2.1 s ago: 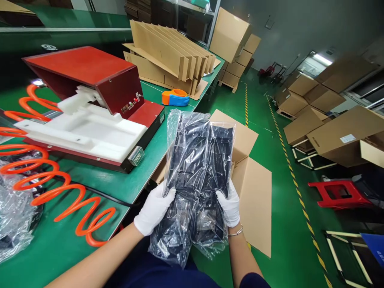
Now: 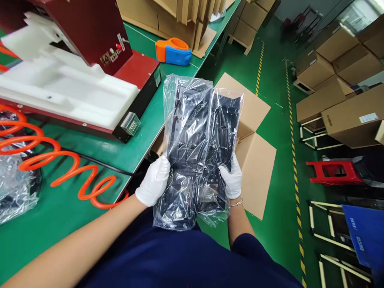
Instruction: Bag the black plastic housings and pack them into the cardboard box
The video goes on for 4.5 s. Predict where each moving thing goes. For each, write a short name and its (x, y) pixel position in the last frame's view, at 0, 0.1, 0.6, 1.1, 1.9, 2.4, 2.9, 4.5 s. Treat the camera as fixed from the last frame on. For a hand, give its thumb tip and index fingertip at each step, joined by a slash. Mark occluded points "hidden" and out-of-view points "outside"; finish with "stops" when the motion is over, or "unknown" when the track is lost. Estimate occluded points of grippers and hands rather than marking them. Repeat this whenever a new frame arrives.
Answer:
black plastic housing in clear bag: (184, 152) (182, 153) (177, 155) (177, 156) (179, 156) (178, 159) (174, 165) hidden
black plastic housing in clear bag: (220, 154) (219, 153) (215, 156) (215, 157) (215, 158) (213, 162) (208, 152) (202, 146)
left hand: (166, 156)/(174, 154) (165, 154)/(174, 153) (162, 160)/(165, 155) unknown
right hand: (218, 165)/(227, 149) (218, 165)/(227, 148) (217, 167)/(224, 150) (218, 167)/(223, 150) (223, 167)/(222, 150) (219, 166)/(221, 150) (216, 152)/(222, 140) unknown

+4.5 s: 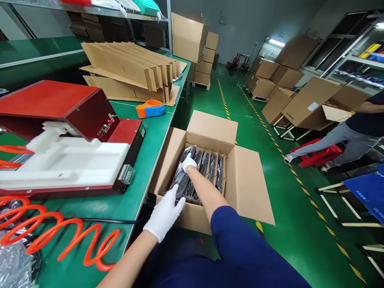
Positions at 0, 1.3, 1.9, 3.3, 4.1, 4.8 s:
black plastic housing in clear bag: hidden (181, 177) (182, 170) (191, 192) (190, 190) (183, 189)
left hand: (181, 197)/(176, 185) (184, 208)/(184, 197) (185, 209)/(184, 200) (176, 189)/(171, 175) (177, 193)/(177, 183) (178, 188)/(171, 170)

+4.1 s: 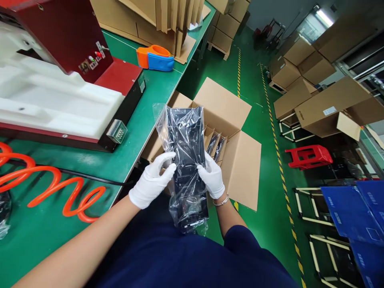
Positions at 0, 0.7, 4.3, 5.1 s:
black plastic housing in clear bag: (187, 166) (180, 163) (190, 170) (179, 173)
left hand: (174, 166)/(174, 156) (176, 161)/(171, 140) unknown
right hand: (195, 165)/(196, 148) (192, 179)/(195, 151) (200, 176)/(199, 159) (194, 182)/(193, 163)

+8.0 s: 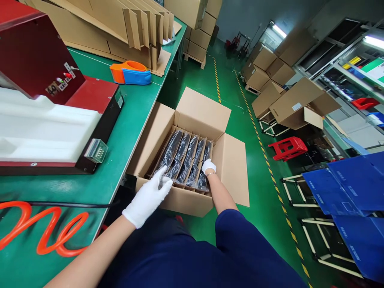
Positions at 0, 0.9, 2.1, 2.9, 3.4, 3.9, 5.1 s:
black plastic housing in clear bag: hidden (166, 182) (159, 170) (212, 162) (208, 161) (203, 159) (185, 153)
left hand: (171, 180)/(167, 167) (154, 165)/(151, 155) (155, 169)/(149, 154) unknown

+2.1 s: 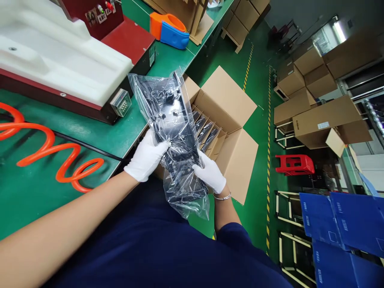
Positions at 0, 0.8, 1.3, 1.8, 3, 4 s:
black plastic housing in clear bag: (176, 142) (220, 153) (216, 150) (212, 147) (200, 136) (201, 136)
right hand: (194, 166)/(191, 146) (227, 159)/(226, 153) unknown

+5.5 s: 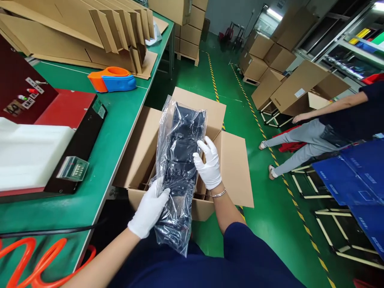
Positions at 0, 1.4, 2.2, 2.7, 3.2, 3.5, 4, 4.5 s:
black plastic housing in clear bag: (179, 172) (205, 157) (207, 165) (205, 164) (204, 154) hidden hidden hidden
black plastic housing in clear bag: hidden (184, 173) (184, 173) (184, 173) (184, 171) (186, 172) (81, 234) (77, 241)
left hand: (172, 186)/(169, 175) (174, 187)/(172, 175) (178, 193)/(181, 183) (179, 196)/(183, 185) (178, 195)/(182, 186) (177, 192)/(183, 182) (156, 174)/(162, 158) (156, 176)/(159, 166)
right hand: (196, 154)/(197, 141) (210, 168)/(212, 153) (212, 172)/(217, 163) (204, 170)/(205, 163) (191, 168)/(195, 164) (210, 163)/(207, 155) (193, 184)/(191, 166) (193, 179)/(195, 162)

